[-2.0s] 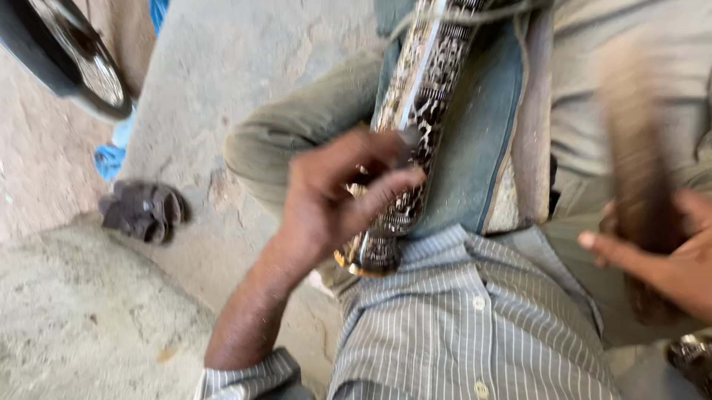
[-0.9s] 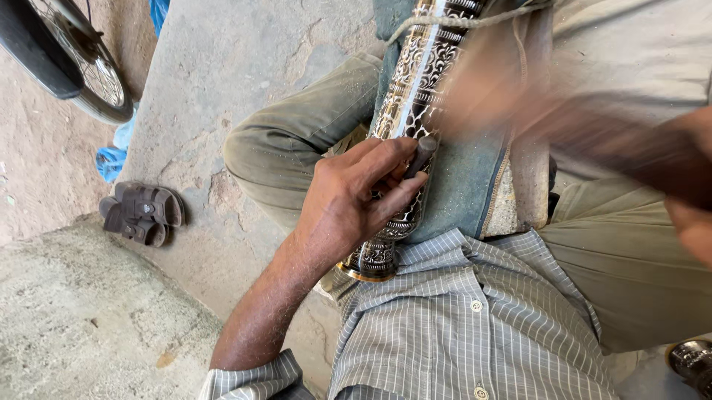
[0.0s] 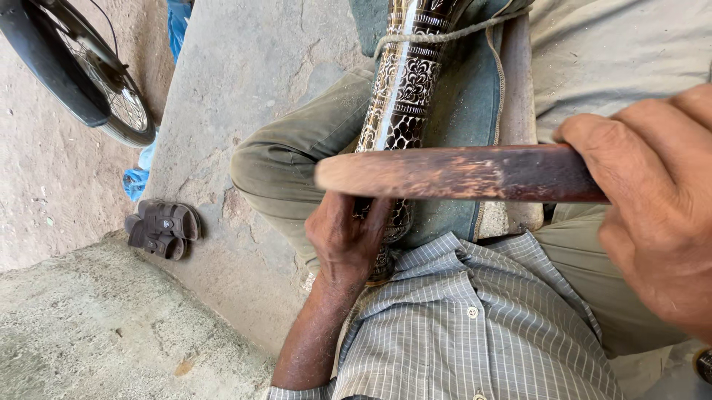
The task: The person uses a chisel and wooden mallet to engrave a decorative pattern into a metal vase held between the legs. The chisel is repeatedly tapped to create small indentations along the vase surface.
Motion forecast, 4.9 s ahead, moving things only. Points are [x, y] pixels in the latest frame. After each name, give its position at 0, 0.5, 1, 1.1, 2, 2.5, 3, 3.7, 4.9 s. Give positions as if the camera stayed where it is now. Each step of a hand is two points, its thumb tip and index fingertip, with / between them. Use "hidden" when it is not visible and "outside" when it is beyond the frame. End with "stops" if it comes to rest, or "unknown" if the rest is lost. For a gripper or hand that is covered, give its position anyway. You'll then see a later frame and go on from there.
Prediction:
metal chisel: [362, 207] [361, 205] [362, 202] [363, 200] [365, 191] [368, 166] [317, 171] [382, 135] [437, 158]
wooden mallet stick: [473, 173] [452, 167] [450, 153] [479, 160] [497, 142] [468, 69] [510, 97] [500, 172] outside
left hand: [387, 195]/[363, 183] [388, 184]/[364, 175] [386, 183]/[365, 167] [386, 180]/[366, 168] [386, 172]/[362, 150] [389, 170]/[368, 156] [338, 170]/[314, 152] [388, 136]/[383, 121] [449, 190]/[430, 143]
right hand: [625, 189]/[586, 140] [596, 180]/[559, 125] [591, 169]/[568, 121] [598, 164]/[573, 119] [617, 164]/[603, 104] [578, 152]/[563, 108] [498, 201]/[501, 171] [500, 249]/[499, 217] outside

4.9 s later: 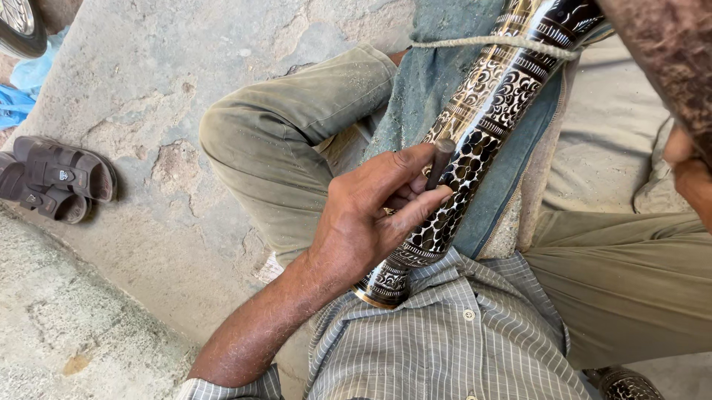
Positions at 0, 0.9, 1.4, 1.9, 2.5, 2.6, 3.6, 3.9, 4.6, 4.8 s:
metal chisel: [438, 166] [440, 161] [447, 162] [451, 163] [454, 177] [459, 170] [406, 153] [454, 146] [368, 165] [371, 134]
wooden mallet stick: [667, 61] [646, 67] [695, 53] [657, 96] [628, 119] [630, 125] [647, 179] [656, 266] [496, 151] [533, 172]
engraved black and brass vase: [476, 133] [476, 133] [476, 133] [476, 133] [476, 133] [476, 133] [476, 133] [476, 133] [451, 143] [460, 139]
left hand: [443, 200]/[435, 148] [444, 198]/[439, 144] [447, 196]/[445, 142] [451, 198]/[449, 145] [451, 205]/[447, 158] [456, 205]/[454, 157] [419, 184]/[415, 143] [447, 183]/[458, 131] [386, 181]/[379, 153] [387, 149]/[379, 119]
right hand: [640, 166]/[659, 140] [645, 167]/[663, 145] [650, 161]/[668, 143] [654, 159]/[672, 144] [648, 162]/[665, 150] [647, 167]/[664, 156] [597, 222]/[617, 193] [612, 256]/[653, 214] [448, 248]/[452, 205] [475, 265]/[483, 224]

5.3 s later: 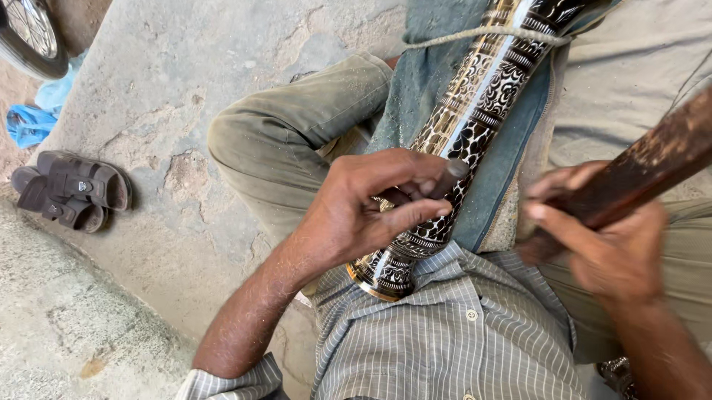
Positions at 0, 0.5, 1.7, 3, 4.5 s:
metal chisel: [445, 181] [482, 205] [487, 225] [479, 235] [482, 223]
wooden mallet stick: [629, 178] [646, 226] [646, 287] [612, 329] [650, 317]
left hand: [443, 215]/[449, 171] [465, 226]/[494, 187] [478, 250]/[515, 216] [458, 254]/[498, 224] [459, 242]/[505, 210]
right hand: [541, 209]/[563, 193] [572, 287]/[594, 262] [575, 309]/[581, 292] [549, 324]/[562, 310] [625, 312]/[614, 295]

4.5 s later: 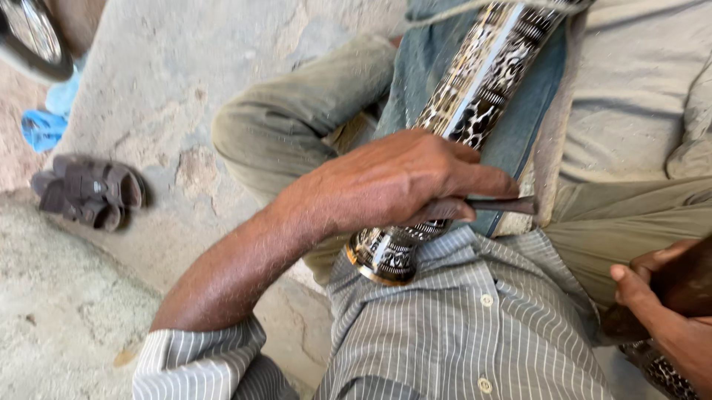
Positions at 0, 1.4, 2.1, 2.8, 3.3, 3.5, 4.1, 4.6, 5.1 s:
metal chisel: [495, 206] [490, 217] [409, 141] [416, 144] [423, 144] [423, 144] [429, 144] [432, 145] [436, 146]
wooden mallet stick: [673, 291] [594, 262] [686, 240] [590, 33] [594, 47] [598, 44] [572, 82] [651, 40] [597, 81]
left hand: [472, 225]/[519, 191] [465, 230]/[509, 206] [428, 171]/[411, 135] [431, 175]/[418, 126] [434, 173]/[423, 132] [434, 173]/[422, 133] [437, 173]/[429, 130] [438, 174]/[432, 133] [439, 174]/[435, 128]
right hand: [646, 287]/[634, 270] [587, 299]/[608, 286] [621, 243]/[632, 233] [513, 82]/[526, 52] [600, 142]/[611, 112] [607, 145]/[617, 116] [526, 84]/[537, 50] [601, 136]/[608, 103] [549, 94]/[557, 57]

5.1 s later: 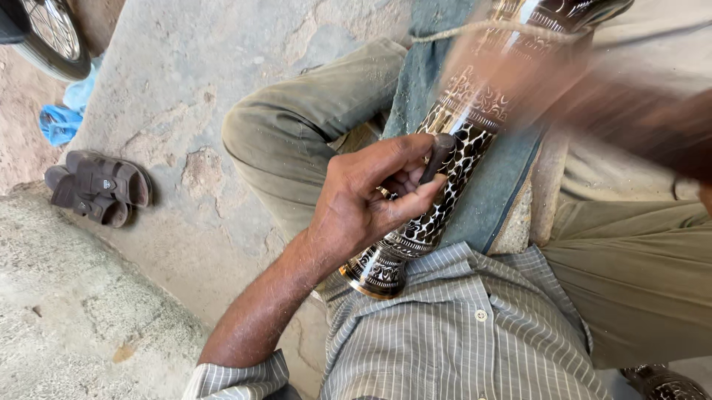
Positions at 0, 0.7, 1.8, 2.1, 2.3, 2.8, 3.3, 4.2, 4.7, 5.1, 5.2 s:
metal chisel: [436, 159] [433, 165] [394, 139] [419, 133] [418, 136] [424, 142] [427, 137] [435, 137] [416, 141] [397, 141] [401, 144]
wooden mallet stick: [601, 100] [689, 54] [646, 40] [689, 212] [670, 41] [577, 105] [575, 77] [589, 74] [598, 77] [549, 56] [550, 61]
left hand: [439, 187]/[436, 142] [441, 189]/[433, 144] [423, 167]/[408, 130] [433, 164]/[419, 123] [439, 166]/[419, 135] [440, 168]/[428, 130] [440, 168]/[432, 122] [445, 167]/[441, 122] [436, 165]/[425, 126] [426, 161]/[395, 155] [429, 161]/[399, 152]
right hand: [552, 112]/[562, 74] [638, 157]/[641, 120] [657, 153]/[655, 128] [657, 157]/[650, 126] [663, 121]/[652, 78] [654, 116]/[641, 69] [655, 124]/[643, 75] [652, 124]/[637, 74] [655, 118]/[637, 66] [642, 101]/[621, 50] [642, 97]/[621, 47]

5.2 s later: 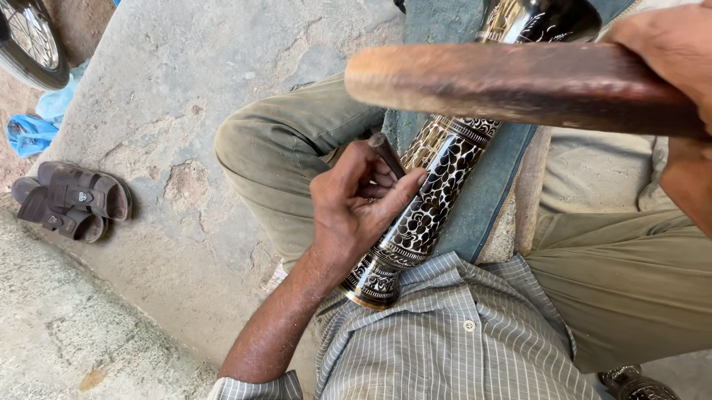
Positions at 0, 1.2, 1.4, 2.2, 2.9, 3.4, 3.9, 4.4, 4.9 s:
metal chisel: [390, 159] [403, 158] [401, 151] [407, 150] [387, 151] [387, 157] [393, 158] [400, 162] [398, 153]
wooden mallet stick: [528, 84] [534, 102] [521, 85] [561, 39] [515, 30] [483, 25] [470, 36] [515, 96] [498, 76]
left hand: [417, 176]/[388, 167] [425, 172]/[403, 154] [426, 172]/[405, 150] [428, 171]/[411, 145] [413, 170]/[393, 156] [416, 171]/[390, 173] [420, 172]/[396, 170] [423, 173]/[399, 167] [424, 174]/[404, 161]
right hand: [612, 119]/[591, 74] [605, 101]/[579, 55] [598, 103]/[571, 57] [608, 90]/[579, 44] [617, 71]/[587, 24] [594, 60]/[558, 12] [567, 66]/[529, 26] [555, 78]/[535, 47] [546, 90]/[548, 60]

